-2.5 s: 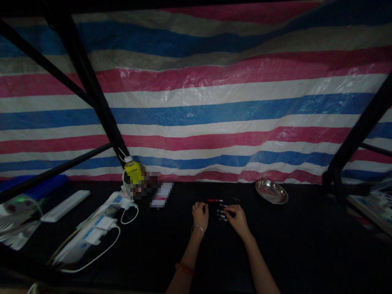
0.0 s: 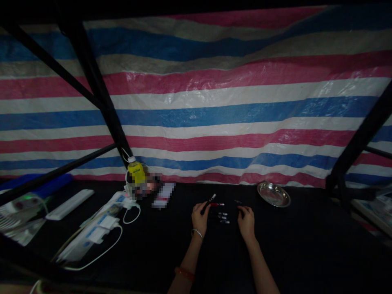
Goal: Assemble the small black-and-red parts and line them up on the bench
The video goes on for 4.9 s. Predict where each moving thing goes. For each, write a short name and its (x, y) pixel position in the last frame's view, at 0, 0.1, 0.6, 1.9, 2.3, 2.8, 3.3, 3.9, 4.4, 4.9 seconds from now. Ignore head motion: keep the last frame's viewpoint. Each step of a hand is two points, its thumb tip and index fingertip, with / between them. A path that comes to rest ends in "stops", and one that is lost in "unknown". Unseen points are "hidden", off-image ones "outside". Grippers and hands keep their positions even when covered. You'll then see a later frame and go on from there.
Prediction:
black pen: (208, 204) (208, 204) (208, 205) (214, 208) (216, 209) (215, 208) (215, 208) (215, 209) stops
small black pen part: (238, 202) (238, 202) (238, 202) (238, 202) (238, 202) (238, 202) (238, 202) (236, 202) (233, 199) (223, 205)
left hand: (209, 205)/(208, 202) (209, 205)/(208, 202) (209, 205)/(208, 202) (210, 210)/(215, 204) (217, 212)/(221, 205) (215, 209)/(217, 206) (215, 208)/(216, 206) (216, 209)/(218, 206) (218, 211)/(219, 208) (219, 213)/(221, 209)
right hand: (241, 212)/(237, 207) (241, 212)/(237, 207) (241, 211)/(239, 206) (235, 207)/(232, 205) (224, 211)/(222, 210) (240, 204)/(242, 199) (237, 204)/(239, 199) (236, 203)/(234, 202) (234, 202)/(231, 199) (226, 205)/(226, 204)

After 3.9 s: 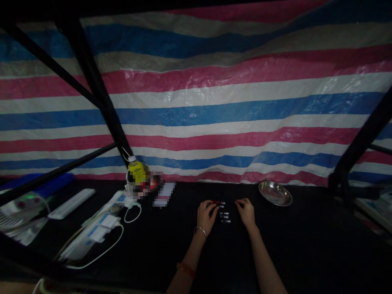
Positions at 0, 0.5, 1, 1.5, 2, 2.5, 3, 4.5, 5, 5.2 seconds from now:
small black pen part: (237, 201) (234, 198) (224, 204) (222, 204) hidden hidden hidden hidden hidden hidden
left hand: (217, 208)/(219, 205) (218, 210)/(220, 207) (220, 212)/(222, 208) (220, 213)/(222, 209) (212, 208)/(211, 203) (204, 209)/(206, 202) (205, 208)/(207, 202) (217, 208)/(218, 205) (210, 204)/(214, 207) (209, 204)/(213, 207)
right hand: (237, 202)/(235, 201) (235, 201)/(232, 198) (227, 204)/(227, 203) (224, 206)/(224, 205) (230, 204)/(230, 199) (225, 205)/(225, 200) (225, 204)/(225, 198) (224, 205)/(223, 197) (226, 204)/(226, 200) (226, 204)/(226, 200)

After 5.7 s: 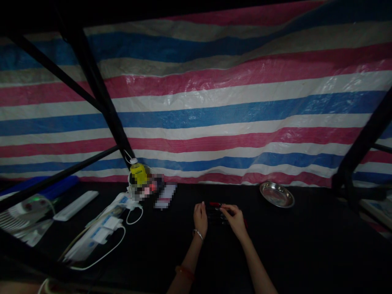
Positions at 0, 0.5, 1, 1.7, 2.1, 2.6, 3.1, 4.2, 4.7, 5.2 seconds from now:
small red pen part: (244, 220) (244, 220) (244, 220) (244, 220) (244, 220) (243, 217) (240, 210) (238, 211) (223, 214) (228, 212)
left hand: (203, 202)/(207, 208) (207, 204)/(208, 207) (206, 206)/(208, 207) (207, 208)/(210, 208) (207, 208)/(210, 208) (207, 208)/(209, 207) (206, 208)/(209, 207) (210, 208)/(212, 204) (219, 217)/(225, 209) (211, 206)/(212, 204)
right hand: (222, 208)/(222, 206) (226, 207)/(225, 205) (228, 208)/(226, 206) (229, 210)/(226, 207) (240, 213)/(242, 206) (247, 220)/(245, 217) (244, 217)/(240, 210) (240, 210)/(237, 210) (222, 219)/(218, 216) (229, 213)/(228, 211)

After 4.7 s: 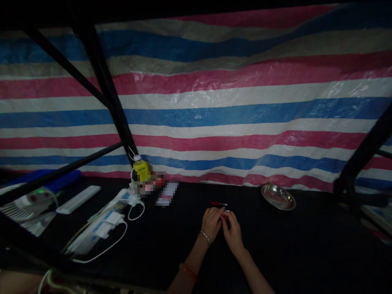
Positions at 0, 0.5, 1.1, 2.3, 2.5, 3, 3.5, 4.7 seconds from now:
small red pen part: (225, 213) (230, 211) (234, 212) (222, 218) (219, 221) (222, 220) (224, 218) (226, 215)
left hand: (220, 217)/(226, 209) (212, 205)/(214, 204) (210, 234)/(211, 228) (209, 237)/(211, 238) (213, 230)/(215, 229) (220, 227)/(225, 223) (223, 225)/(226, 222) (224, 222)/(227, 222)
right hand: (223, 218)/(219, 215) (231, 213)/(229, 211) (232, 212)/(234, 211) (222, 217)/(223, 216) (221, 220)/(221, 217) (223, 221)/(223, 219) (226, 219)/(226, 217) (229, 216)/(227, 212)

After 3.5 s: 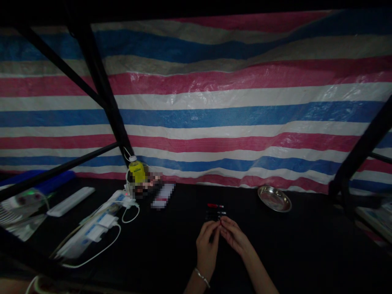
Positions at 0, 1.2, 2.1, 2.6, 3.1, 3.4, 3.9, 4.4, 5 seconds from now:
small red pen part: (220, 220) (222, 217) (222, 214) (228, 201) (229, 202) (228, 201) (224, 201) (219, 203) hidden
left hand: (218, 228)/(222, 224) (220, 225)/(223, 225) (222, 222)/(227, 220) (208, 206)/(204, 201) (208, 204)/(207, 202) (208, 206)/(208, 202) (207, 208)/(208, 204) (209, 206)/(210, 203) (206, 204)/(209, 203)
right hand: (222, 222)/(222, 220) (225, 219)/(224, 214) (225, 218)/(222, 211) (228, 203)/(229, 199) (227, 204)/(228, 201) (227, 202)/(228, 199) (224, 202)/(226, 198) (220, 205)/(220, 199) (222, 204)/(222, 201)

